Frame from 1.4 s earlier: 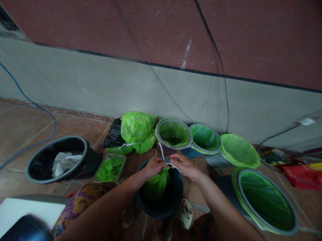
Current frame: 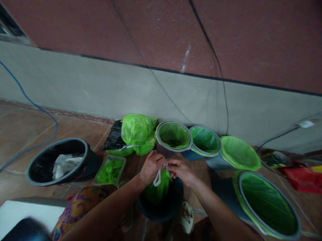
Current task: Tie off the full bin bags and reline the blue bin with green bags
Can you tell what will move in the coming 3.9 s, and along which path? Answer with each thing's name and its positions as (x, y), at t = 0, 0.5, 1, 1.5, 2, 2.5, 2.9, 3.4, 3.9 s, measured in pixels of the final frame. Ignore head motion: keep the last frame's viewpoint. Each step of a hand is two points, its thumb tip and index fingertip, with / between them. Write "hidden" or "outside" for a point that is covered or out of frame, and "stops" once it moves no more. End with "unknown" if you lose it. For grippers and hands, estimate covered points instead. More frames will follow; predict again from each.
left hand: (166, 165)/(166, 166) (159, 164)/(160, 166) unknown
right hand: (167, 168)/(164, 167) (176, 164)/(174, 167) (173, 160)/(173, 163) (172, 172)/(176, 177) (168, 160)/(170, 169) (165, 169)/(161, 166) (166, 168)/(166, 172) (169, 162)/(166, 165) (168, 167)/(166, 172)

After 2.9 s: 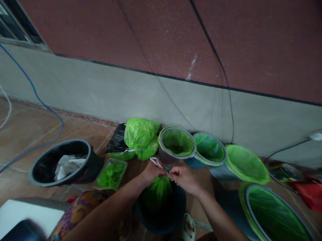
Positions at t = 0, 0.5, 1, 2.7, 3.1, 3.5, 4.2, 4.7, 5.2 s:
full green drawstring bin bag: (158, 192) (158, 195) (159, 195) (162, 193) (163, 193) (160, 194) (164, 161) (130, 132) (138, 127)
left hand: (168, 174)/(165, 172) (165, 174)/(168, 172) (168, 174)/(168, 174) (169, 170)/(166, 158) (165, 172)/(167, 176) (165, 168)/(167, 167) (131, 145)/(125, 141) (113, 128)/(125, 131) (134, 130)/(127, 121)
right hand: (169, 175)/(169, 180) (172, 169)/(168, 172) (171, 175)/(169, 180) (171, 179)/(172, 186) (170, 174)/(172, 161) (169, 184)/(165, 176) (181, 149)/(173, 152) (144, 131)/(135, 129) (139, 135)/(148, 128)

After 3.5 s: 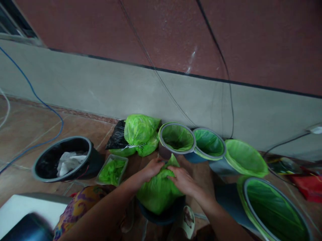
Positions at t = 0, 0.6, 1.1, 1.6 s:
full green drawstring bin bag: (160, 187) (163, 156) (130, 128) (137, 123)
left hand: (164, 163)/(167, 162) (130, 141)/(124, 137) (112, 124)/(124, 127) (133, 126)/(126, 117)
right hand: (168, 177)/(165, 170) (180, 144)/(173, 146) (143, 127)/(134, 125) (139, 131)/(147, 124)

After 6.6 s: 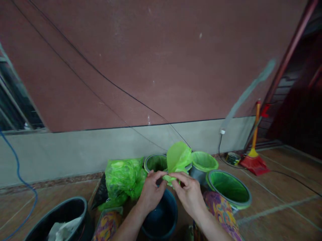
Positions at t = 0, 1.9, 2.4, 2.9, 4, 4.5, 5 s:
empty green bin bag: (178, 161) (181, 147) (168, 181) (171, 194) hidden (216, 207) (211, 207)
left hand: (164, 181)/(169, 177) (130, 145)/(137, 139) (135, 189)/(137, 188) (133, 194)/(133, 191) (153, 197)/(161, 197) (166, 189)/(177, 193) (172, 194)/(172, 194)
right hand: (173, 180)/(168, 177) (211, 169)/(208, 160) (200, 187)/(196, 183) unknown

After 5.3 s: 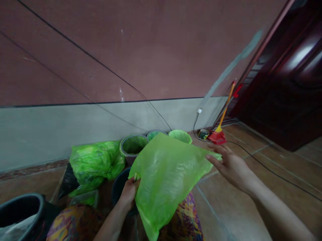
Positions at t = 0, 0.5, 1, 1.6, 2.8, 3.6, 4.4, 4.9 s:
empty green bin bag: (167, 177) (164, 182) (166, 200) (168, 198) (161, 187) (165, 198) (139, 201) (126, 198)
left hand: (147, 180)/(146, 177) (141, 187)/(140, 184) (135, 190)/(133, 191) unknown

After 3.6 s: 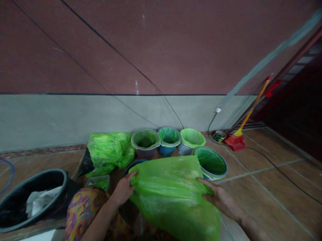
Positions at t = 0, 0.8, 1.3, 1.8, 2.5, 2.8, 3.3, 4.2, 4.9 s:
empty green bin bag: (174, 195) (147, 193) (134, 187) (137, 187) (142, 176) (142, 180) (140, 180) (142, 182) (141, 188)
left hand: (132, 186)/(137, 173) (124, 199)/(127, 199) unknown

